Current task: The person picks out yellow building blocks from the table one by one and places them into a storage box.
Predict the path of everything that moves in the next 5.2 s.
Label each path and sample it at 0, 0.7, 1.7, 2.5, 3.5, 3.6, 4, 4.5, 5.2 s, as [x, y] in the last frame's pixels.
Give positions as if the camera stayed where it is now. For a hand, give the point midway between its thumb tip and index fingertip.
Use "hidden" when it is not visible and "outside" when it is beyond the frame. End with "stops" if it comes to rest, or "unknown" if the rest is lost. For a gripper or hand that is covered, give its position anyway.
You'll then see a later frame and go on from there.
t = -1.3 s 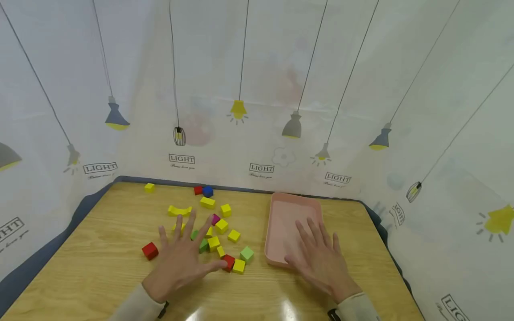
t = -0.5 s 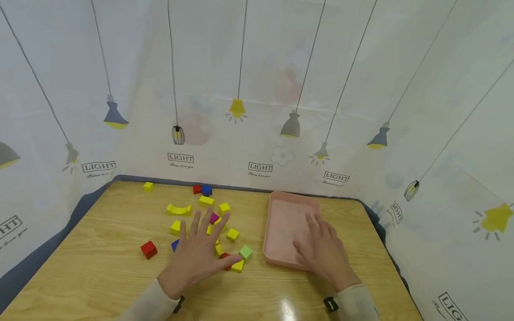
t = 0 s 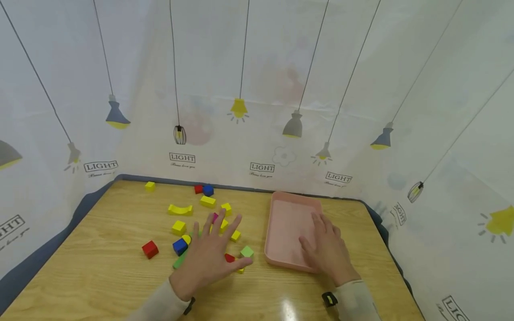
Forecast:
yellow cube block: [241, 270] [241, 270] [241, 270] [240, 265] [253, 263] [256, 262] [271, 255] [300, 254] [315, 256]
left hand: [247, 232] [259, 241] [247, 260] [244, 265] [255, 262] [258, 260] [274, 253] [299, 251] [308, 248]
right hand: [306, 221] [315, 222] [320, 229] stops

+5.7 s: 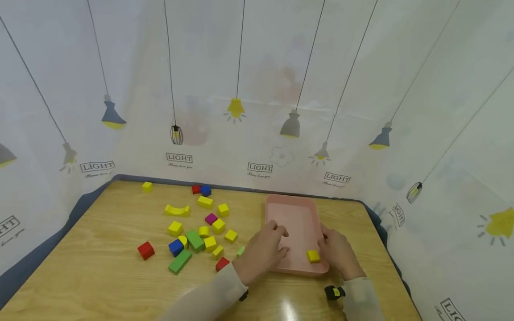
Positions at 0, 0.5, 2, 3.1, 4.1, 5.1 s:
yellow cube block: [218, 226] hidden [221, 226] [242, 222] [283, 239] [298, 256]
left hand: [286, 239] [250, 223] [227, 224] [248, 221] [286, 237] [298, 247]

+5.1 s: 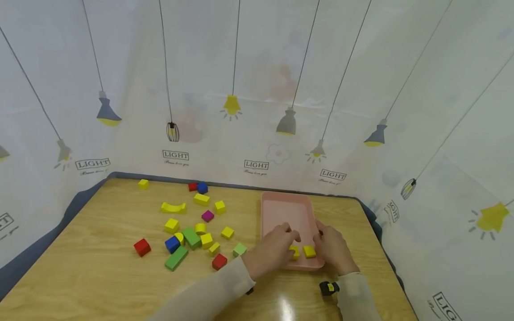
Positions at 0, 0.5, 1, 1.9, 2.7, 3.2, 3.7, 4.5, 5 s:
yellow cube block: [219, 207] [219, 207] [219, 207] hidden [227, 209] [229, 211] [234, 212] [248, 213] [260, 222]
left hand: [294, 244] [280, 234] [253, 215] [234, 203] [229, 208] [232, 210] [237, 210] [253, 213] [265, 222]

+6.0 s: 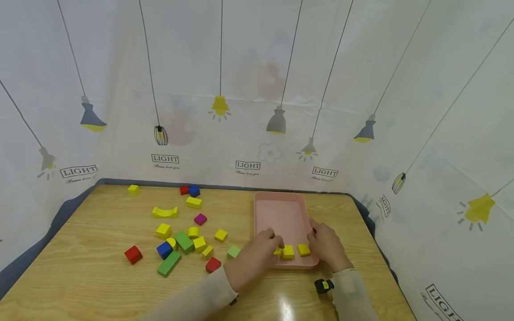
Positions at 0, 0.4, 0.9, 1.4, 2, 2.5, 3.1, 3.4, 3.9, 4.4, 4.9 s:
small narrow yellow block: [207, 252] [207, 252] [207, 252] [207, 252] [207, 252] [207, 252] [209, 251] [210, 250] [214, 245] [228, 240] [246, 238]
left hand: [279, 249] [280, 248] [278, 246] [265, 237] [233, 238] [221, 245] [217, 248] [218, 248] [222, 244] [235, 239] [253, 236]

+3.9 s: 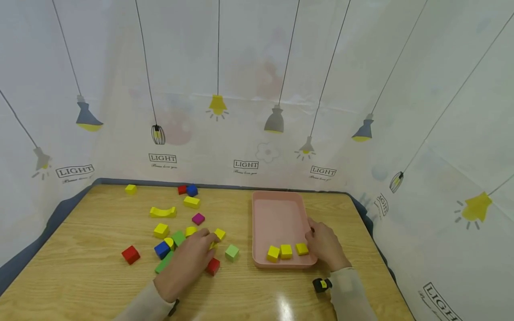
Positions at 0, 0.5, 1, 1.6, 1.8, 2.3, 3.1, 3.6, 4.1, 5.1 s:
small narrow yellow block: [212, 245] [226, 240] [244, 237] [275, 236] [283, 236] [286, 236] [290, 237] stops
left hand: [220, 244] [233, 239] [251, 236] [276, 235] [284, 234] [293, 233] [279, 229] [254, 224] [233, 226] [228, 233]

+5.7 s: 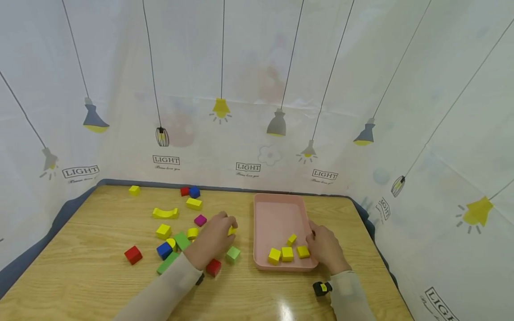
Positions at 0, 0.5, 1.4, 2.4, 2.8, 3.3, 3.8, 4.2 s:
yellow cube block: [231, 231] [243, 227] [270, 229] [278, 239] [281, 242] stops
left hand: [238, 230] [249, 226] [274, 229] [287, 234] [282, 233] [266, 232] [234, 230] [213, 236]

